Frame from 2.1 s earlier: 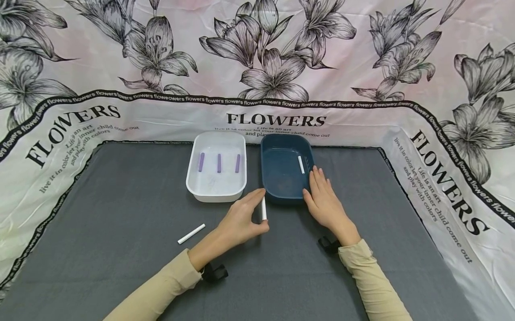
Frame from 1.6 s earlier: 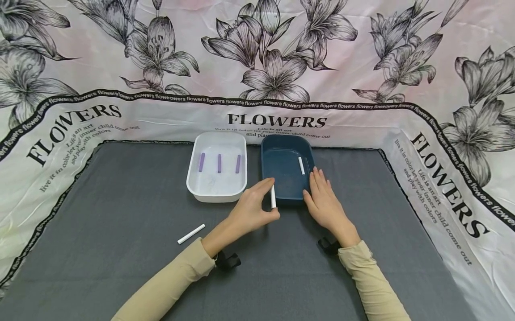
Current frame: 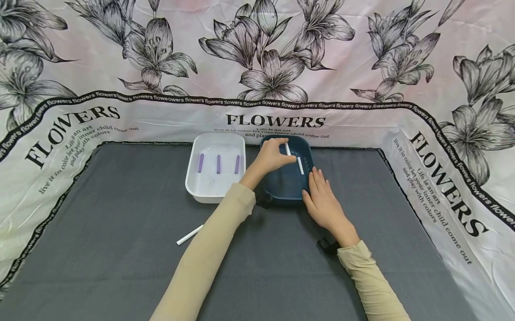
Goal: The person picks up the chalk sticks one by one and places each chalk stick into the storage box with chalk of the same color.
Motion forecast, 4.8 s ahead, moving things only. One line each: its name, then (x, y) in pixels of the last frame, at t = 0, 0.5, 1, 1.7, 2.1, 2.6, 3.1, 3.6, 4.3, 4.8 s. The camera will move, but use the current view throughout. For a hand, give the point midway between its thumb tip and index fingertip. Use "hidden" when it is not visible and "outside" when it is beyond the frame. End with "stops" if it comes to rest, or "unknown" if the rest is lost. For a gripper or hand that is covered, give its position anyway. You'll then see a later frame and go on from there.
white chalk stick: (287, 149) (287, 141) (285, 143) (288, 148) (288, 157) (289, 166) stops
left hand: (295, 148) (295, 141) (293, 142) (294, 147) (296, 157) (295, 164) (296, 167) (296, 166) (303, 154) (305, 158)

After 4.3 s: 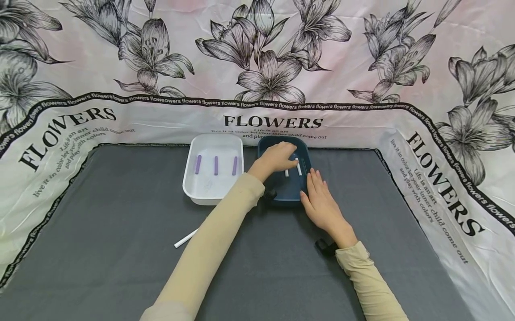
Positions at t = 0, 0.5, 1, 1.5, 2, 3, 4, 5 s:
white chalk stick: (187, 238) hidden hidden hidden hidden (187, 237) (199, 231) (232, 220)
left hand: (301, 154) (303, 159) (296, 177) (270, 208) (235, 226) (194, 241) (208, 232) (240, 219)

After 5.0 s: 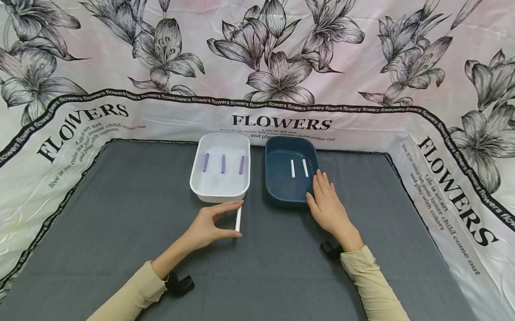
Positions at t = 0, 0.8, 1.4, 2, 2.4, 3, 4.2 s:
white chalk stick: (238, 218) (259, 204) (272, 186) (283, 165) (288, 154) (288, 147) (280, 160)
left hand: (246, 218) (266, 204) (281, 186) (292, 164) (296, 152) (295, 146) (288, 161)

